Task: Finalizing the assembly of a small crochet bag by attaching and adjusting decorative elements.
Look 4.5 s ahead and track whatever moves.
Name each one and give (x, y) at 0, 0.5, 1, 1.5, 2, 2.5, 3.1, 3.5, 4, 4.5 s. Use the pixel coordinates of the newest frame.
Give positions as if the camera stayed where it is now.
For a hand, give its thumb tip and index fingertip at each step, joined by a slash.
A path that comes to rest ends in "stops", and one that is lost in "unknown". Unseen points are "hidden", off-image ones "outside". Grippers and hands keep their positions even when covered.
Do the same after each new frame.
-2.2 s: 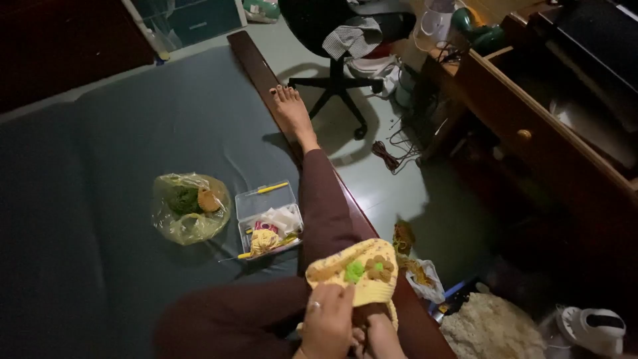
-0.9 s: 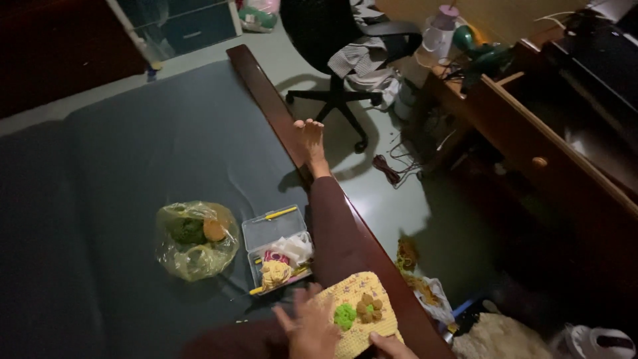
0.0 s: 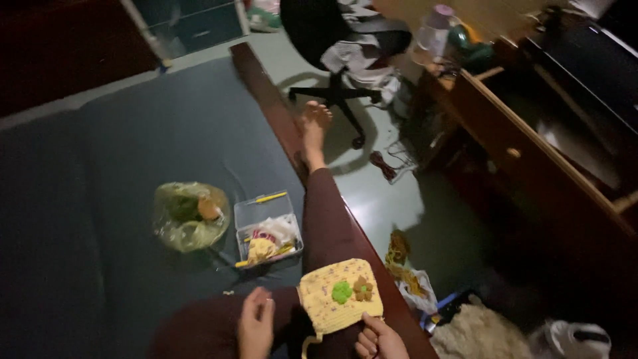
small yellow crochet bag: (340, 296) (353, 333) (369, 340) (363, 344) outside outside (382, 355) (373, 356) (353, 312) (355, 338)
left hand: (272, 303)/(261, 291) outside/(343, 337) (324, 324)/(324, 313) (328, 330)/(332, 322) (345, 353)/(349, 328) (337, 355)/(343, 346) outside (348, 342)/(352, 338) (339, 317)/(314, 300) outside/(335, 323)
right hand: (367, 317)/(376, 331) (376, 314)/(372, 319) (367, 306)/(362, 307) (376, 325)/(379, 318) (380, 345)/(383, 337) (393, 343)/(396, 341) (406, 333)/(400, 331) (398, 339)/(393, 331) (378, 310)/(385, 326) (370, 323)/(365, 323)

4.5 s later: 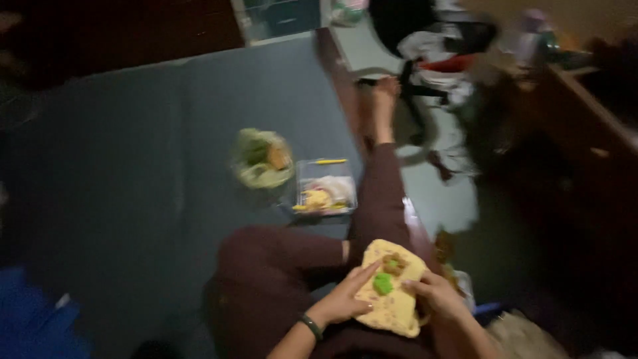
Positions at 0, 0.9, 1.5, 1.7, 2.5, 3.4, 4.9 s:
small yellow crochet bag: (391, 287) (408, 277) (399, 282) (395, 283) (389, 284) (396, 283) (393, 289)
orange-yellow crochet flower: hidden (234, 293) (274, 288) (316, 304) (366, 294) (375, 295) (379, 311)
left hand: (366, 306)/(377, 264) (227, 295)/(223, 290) (272, 301)/(276, 297) (314, 311)/(316, 314) (361, 305)/(363, 290) (363, 302)/(351, 285) (371, 309)/(378, 302)
right hand: (409, 282)/(404, 282) (443, 272)/(434, 276) (433, 277)/(431, 285) (429, 276)/(434, 288) (422, 276)/(429, 291) (384, 315)/(379, 300) (383, 329)/(388, 309)

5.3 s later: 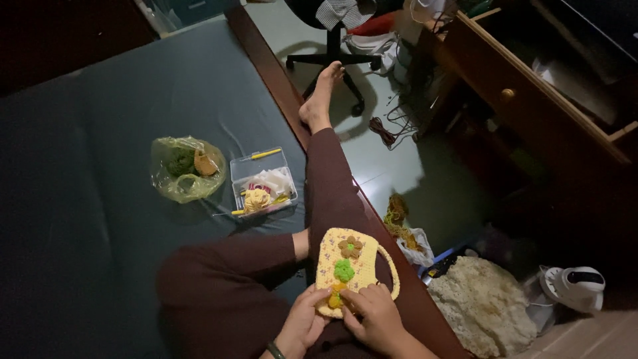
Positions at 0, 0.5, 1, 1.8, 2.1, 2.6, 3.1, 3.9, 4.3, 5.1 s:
small yellow crochet bag: (347, 270) (347, 271) (345, 273) (344, 272) (346, 272) (346, 276) (348, 278) (344, 275) (344, 275) (356, 281)
left hand: (326, 291)/(335, 282) (338, 301)/(338, 285) (333, 301)/(337, 288) (335, 301)/(334, 284) (339, 302)/(337, 283) (333, 300)/(339, 288) (335, 305)/(339, 290) (326, 289)/(331, 273) (326, 289)/(328, 275) (335, 296)/(339, 275)
right hand: (345, 309)/(342, 294) (354, 314)/(345, 295) (389, 284)/(380, 279) (364, 302)/(360, 291) (361, 309)/(352, 298) (386, 281)/(381, 282) (394, 282)/(384, 286) (394, 289)/(385, 290) (398, 286)/(387, 291) (388, 292)/(388, 294)

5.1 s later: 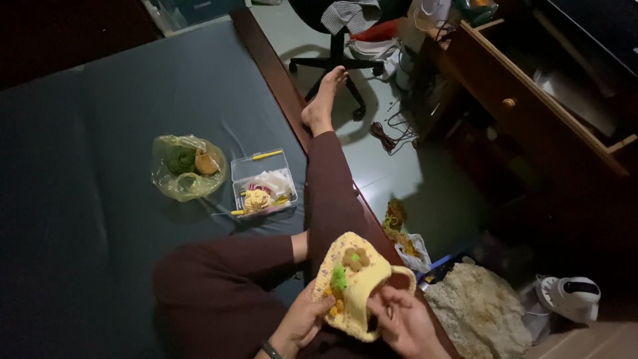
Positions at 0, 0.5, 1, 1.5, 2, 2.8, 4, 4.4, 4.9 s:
small yellow crochet bag: (355, 284) (365, 298) (365, 297) (361, 297) (359, 294) (357, 293) (353, 286) (353, 288) (355, 291)
orange-yellow crochet flower: (334, 302) (342, 318) (342, 320) (339, 318) (340, 315) (339, 312) (340, 310) (338, 311) (338, 317)
left hand: (334, 299)/(339, 278) (341, 317)/(347, 290) (342, 320)/(349, 289) (338, 318)/(346, 288) (339, 316)/(347, 287) (337, 313)/(342, 288) (337, 308)/(342, 295) (339, 313)/(340, 301) (338, 314)/(335, 308)
right hand: (387, 296)/(387, 298) (374, 297)/(360, 294) (377, 292)/(357, 289) (374, 298)/(374, 307) (377, 289)/(362, 281) (371, 298)/(359, 303) (367, 306)/(358, 294) (365, 312)/(356, 302) (362, 316)/(355, 311)

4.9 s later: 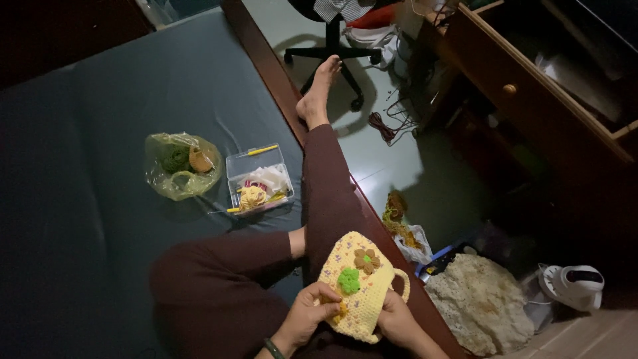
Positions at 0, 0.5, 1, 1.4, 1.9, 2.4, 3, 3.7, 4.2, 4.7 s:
needle with dark thread: hidden hidden hidden hidden hidden (359, 306) (403, 297) (357, 308) stops
right hand: (363, 310)/(356, 306) (363, 309)/(355, 309) (364, 308)/(357, 297) (362, 304)/(364, 282) (361, 312)/(362, 299) (381, 308)/(385, 308) (414, 292)/(412, 282) (372, 323)/(361, 308) (374, 323)/(361, 311) (370, 317)/(365, 315)

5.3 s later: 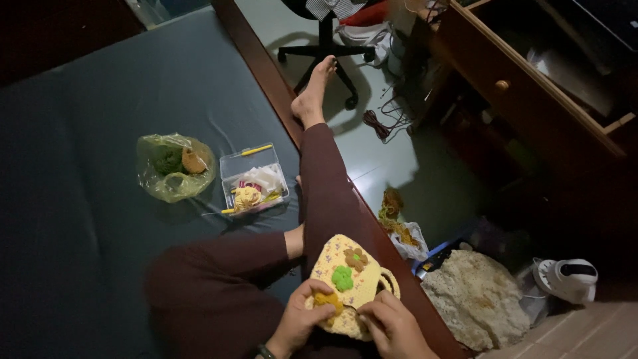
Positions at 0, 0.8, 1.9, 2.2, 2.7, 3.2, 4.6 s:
needle with dark thread: (355, 312) (342, 302) (343, 303) (345, 304) (345, 304) (344, 309) (373, 305)
left hand: (331, 311)/(329, 295) (324, 299)/(326, 287) (325, 301)/(327, 289) (325, 301)/(326, 289) (326, 302)/(327, 289) (329, 308)/(328, 294) (337, 309)/(333, 295)
right hand: (366, 322)/(360, 318) (351, 312)/(350, 309) (353, 313)/(351, 311) (354, 312)/(354, 311) (355, 309)/(355, 311) (354, 313)/(353, 315) (399, 323)/(390, 320)

